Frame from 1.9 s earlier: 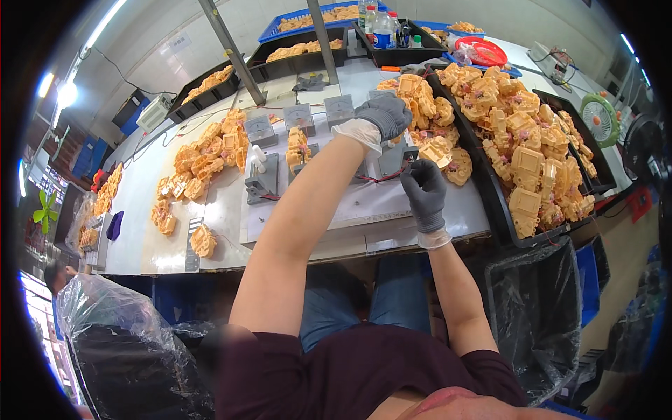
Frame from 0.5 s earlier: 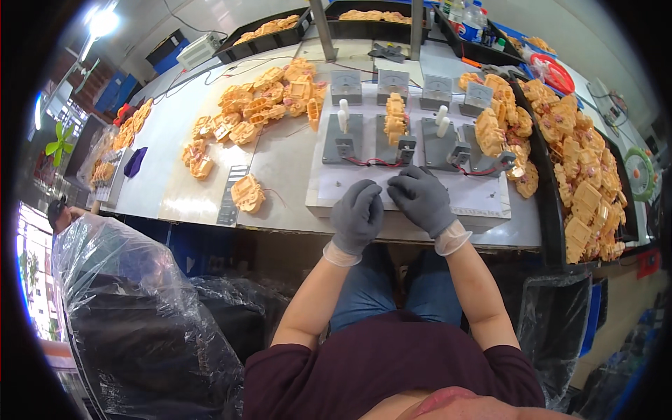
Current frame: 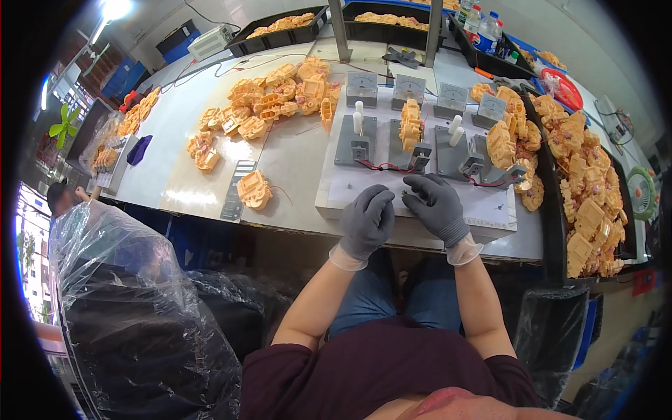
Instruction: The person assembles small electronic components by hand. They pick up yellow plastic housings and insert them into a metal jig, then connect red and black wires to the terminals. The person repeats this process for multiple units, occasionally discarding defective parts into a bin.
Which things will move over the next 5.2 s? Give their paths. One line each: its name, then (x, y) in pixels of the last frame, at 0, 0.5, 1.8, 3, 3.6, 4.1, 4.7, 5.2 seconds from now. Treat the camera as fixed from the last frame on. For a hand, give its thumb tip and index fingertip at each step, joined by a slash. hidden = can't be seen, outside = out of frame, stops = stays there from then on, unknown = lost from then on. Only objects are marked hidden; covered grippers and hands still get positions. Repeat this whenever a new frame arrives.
yellow plastic housing: (411, 124) (411, 124) (411, 124) (411, 124) (411, 124) (411, 124) (549, 128) hidden
left hand: (386, 200)/(390, 195) (387, 201)/(390, 194) (383, 200)/(388, 195) (389, 200)/(393, 193) (404, 189)/(399, 168) (407, 172)/(415, 158) (404, 171)/(408, 155) (371, 181)/(372, 164)
right hand: (407, 197)/(408, 180) (406, 197)/(408, 182) (405, 199)/(406, 183) (409, 198)/(411, 180) (407, 200)/(412, 180) (425, 142)/(433, 128) (542, 139)/(557, 125) (550, 173)/(560, 159)

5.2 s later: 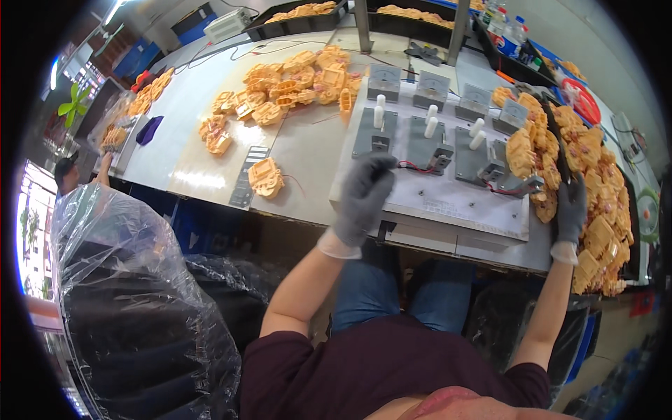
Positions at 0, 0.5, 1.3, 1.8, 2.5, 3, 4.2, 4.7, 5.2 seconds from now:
yellow plastic housing: (345, 104) (338, 98) (322, 151) (305, 106) (441, 107) (432, 123) stops
left hand: (390, 178)/(392, 160) (344, 103)/(334, 98) (328, 137)/(324, 133) (287, 93)/(295, 91) (459, 121)/(444, 92) (427, 146)/(418, 120) (437, 184)/(431, 168) (441, 187)/(435, 173) (441, 192)/(443, 180)
right hand: (565, 185)/(576, 172) (555, 234)/(566, 216) (495, 256)/(501, 239) (427, 195)/(447, 156) (440, 201)/(443, 159) (415, 191)/(428, 169) (516, 209)/(521, 203) stops

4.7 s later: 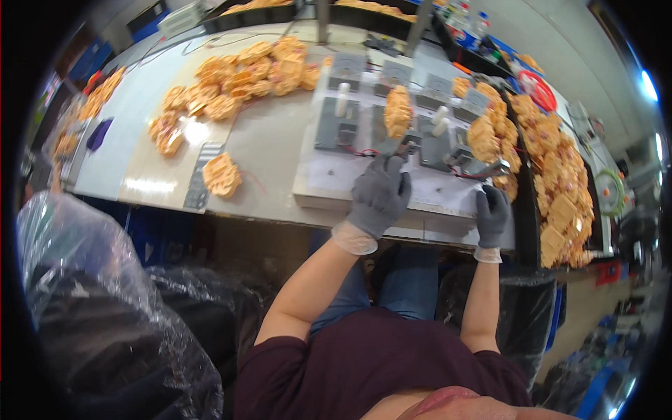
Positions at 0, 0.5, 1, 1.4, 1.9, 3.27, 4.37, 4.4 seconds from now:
yellow plastic housing: (483, 139) (483, 139) (483, 139) (483, 139) (530, 110) hidden hidden hidden
yellow plastic housing: (222, 108) (222, 108) (222, 108) (222, 108) (222, 108) (195, 100) (497, 122) (497, 121)
left hand: (406, 174)/(399, 161) (408, 179)/(410, 167) (495, 199)/(492, 161) (481, 200)/(490, 172) (478, 203)/(488, 173) (185, 108)/(189, 99) (498, 135)/(490, 117) (498, 135)/(490, 117)
right hand: (480, 194)/(484, 187) (476, 195)/(481, 189) (469, 209)/(478, 192) (499, 173)/(496, 169) (516, 117)/(532, 107) (505, 196)/(514, 177) (478, 178)/(485, 172) (478, 178)/(485, 172)

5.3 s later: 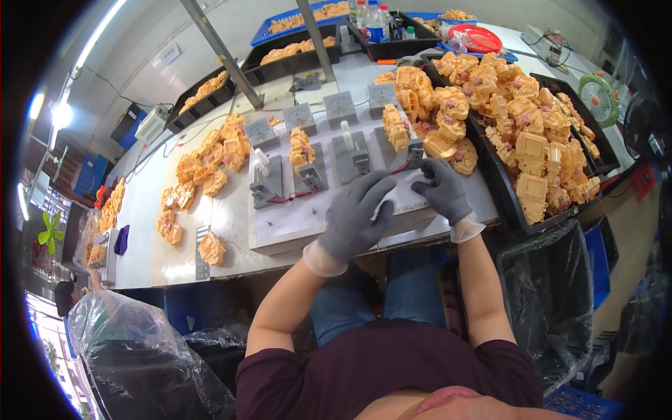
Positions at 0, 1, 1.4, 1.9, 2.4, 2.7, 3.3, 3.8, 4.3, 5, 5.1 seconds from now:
yellow plastic housing with red wire: (172, 233) (172, 233) (173, 237) (192, 240) (160, 215) (245, 235) (279, 207) (303, 219) (311, 223) (305, 214) (303, 214)
left hand: (389, 202)/(392, 181) (203, 209)/(202, 203) (188, 231)/(181, 228) (188, 241)/(189, 245) (169, 227)/(166, 217) (261, 244)/(254, 212) (284, 221)/(290, 188) (307, 229)/(308, 201) (313, 236)/(315, 205) (317, 228)/(309, 198) (315, 227)/(308, 198)
right hand: (413, 186)/(420, 165) (327, 214)/(325, 204) (327, 217)/(325, 201) (321, 218)/(320, 203) (325, 216)/(325, 201) (325, 216)/(325, 198) (318, 227)/(319, 201) (324, 228)/(317, 199) (326, 224)/(316, 195) (335, 225)/(330, 202) (334, 224)/(326, 203)

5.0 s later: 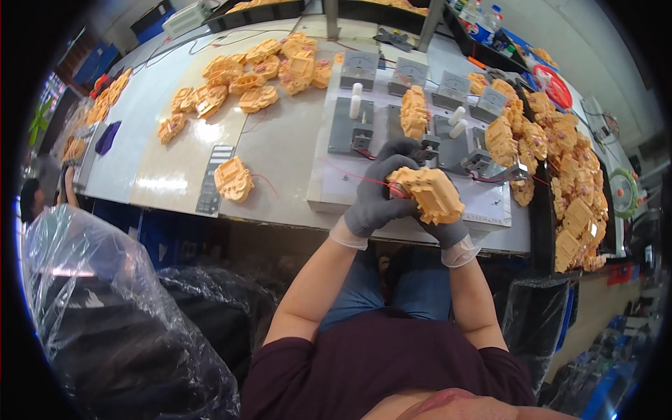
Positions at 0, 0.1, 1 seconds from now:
yellow plastic housing: (414, 112) (414, 112) (465, 55)
yellow plastic housing with red wire: (428, 194) (430, 193) (411, 199)
left hand: (416, 209)/(418, 172) (416, 208)/(418, 171) (396, 202)/(404, 176)
right hand: (406, 204)/(412, 178) (407, 203)/(411, 178) (450, 73)/(472, 36)

